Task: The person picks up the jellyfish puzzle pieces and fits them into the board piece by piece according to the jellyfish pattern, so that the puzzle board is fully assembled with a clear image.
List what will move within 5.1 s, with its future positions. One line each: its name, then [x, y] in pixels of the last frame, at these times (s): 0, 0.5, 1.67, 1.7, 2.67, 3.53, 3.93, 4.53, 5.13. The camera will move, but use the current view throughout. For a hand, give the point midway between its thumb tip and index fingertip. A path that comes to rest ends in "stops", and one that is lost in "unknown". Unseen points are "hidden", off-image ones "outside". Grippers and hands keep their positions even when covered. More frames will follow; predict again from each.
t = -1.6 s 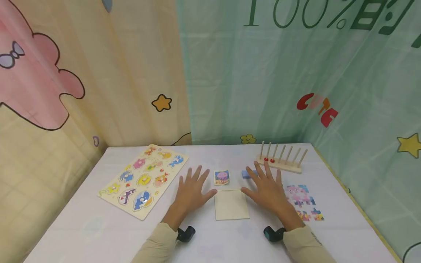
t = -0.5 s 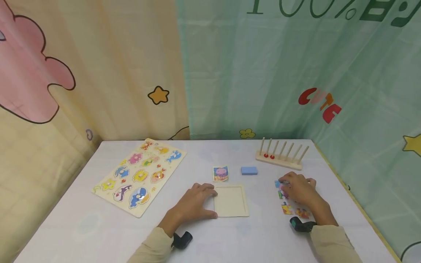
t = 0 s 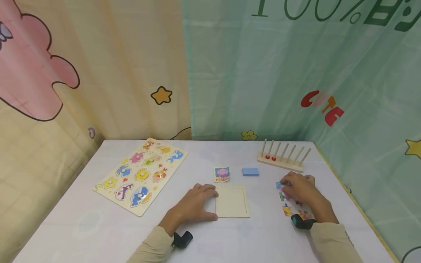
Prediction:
blue corner puzzle piece with pink patch: [280, 186] [269, 180] [221, 191] stops
pink jellyfish head puzzle piece: [294, 188] [294, 188] [294, 188] [294, 188] [294, 188] [292, 186] [266, 184] [230, 190] [228, 192]
right hand: [281, 188] [265, 182] [222, 193] [222, 193] unknown

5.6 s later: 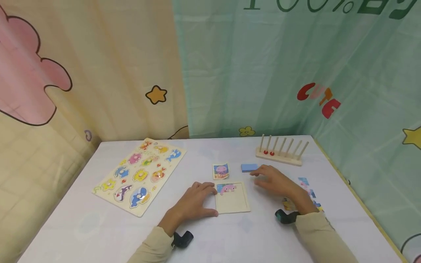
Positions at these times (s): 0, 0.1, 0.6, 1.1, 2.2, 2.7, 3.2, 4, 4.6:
light blue corner puzzle piece: [303, 181] [303, 181] [303, 181] [304, 182] [269, 179] [239, 190] stops
right hand: [253, 180] [269, 177] [306, 182] [306, 183] [272, 178] [240, 189] [237, 190] [246, 187] [286, 195]

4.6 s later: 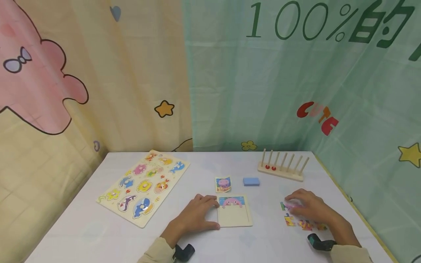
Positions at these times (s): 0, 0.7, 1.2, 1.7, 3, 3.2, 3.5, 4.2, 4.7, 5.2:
green and pink edge puzzle piece: [286, 206] [287, 205] [274, 200] [233, 203] [224, 208] stops
pink jellyfish tentacle puzzle piece: [300, 208] [300, 208] [300, 208] [300, 208] [300, 208] [300, 208] [300, 208] [300, 207] [293, 201] [232, 204]
right hand: [288, 208] [286, 210] [274, 202] [234, 205] [225, 212] [233, 207] [279, 203] [302, 210] [293, 203] [237, 205]

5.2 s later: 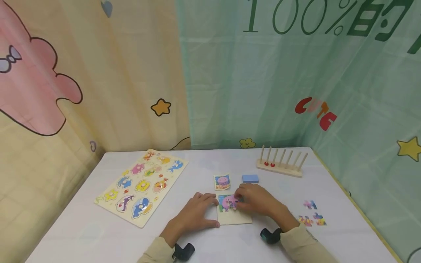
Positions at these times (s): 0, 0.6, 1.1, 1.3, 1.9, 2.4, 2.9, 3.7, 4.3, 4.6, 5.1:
pink and dark blue edge puzzle piece: [310, 205] [310, 205] [310, 205] [310, 205] [310, 205] [310, 205] [310, 205] [312, 201] [248, 201] [241, 203] [240, 204]
right hand: [236, 204] [232, 207] [232, 207] [232, 208] [231, 208] [238, 204] [314, 205] [314, 204] [251, 199] [243, 203] [238, 209]

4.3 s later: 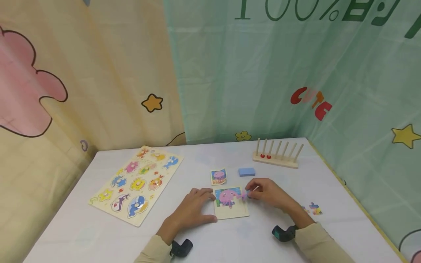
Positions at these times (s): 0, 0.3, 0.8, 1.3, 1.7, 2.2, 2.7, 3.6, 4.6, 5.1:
pink and dark blue edge puzzle piece: [245, 195] [238, 198] stops
yellow and orange corner puzzle piece: hidden hidden hidden hidden hidden [285, 207] [285, 205] [222, 209] stops
right hand: [248, 193] [240, 198] [235, 204] [236, 203] [264, 204] [284, 208] [285, 209] [223, 209] stops

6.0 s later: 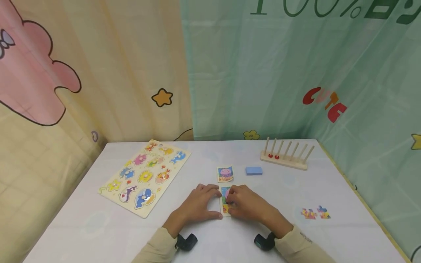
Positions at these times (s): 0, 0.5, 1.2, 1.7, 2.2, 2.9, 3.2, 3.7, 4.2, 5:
orange and pink edge puzzle piece: hidden hidden hidden hidden [308, 213] [274, 203] [245, 204] [237, 208] stops
right hand: [226, 208] [227, 209] [227, 207] [294, 209] [312, 216] [278, 205] [250, 206] [241, 209] [239, 209] [268, 207]

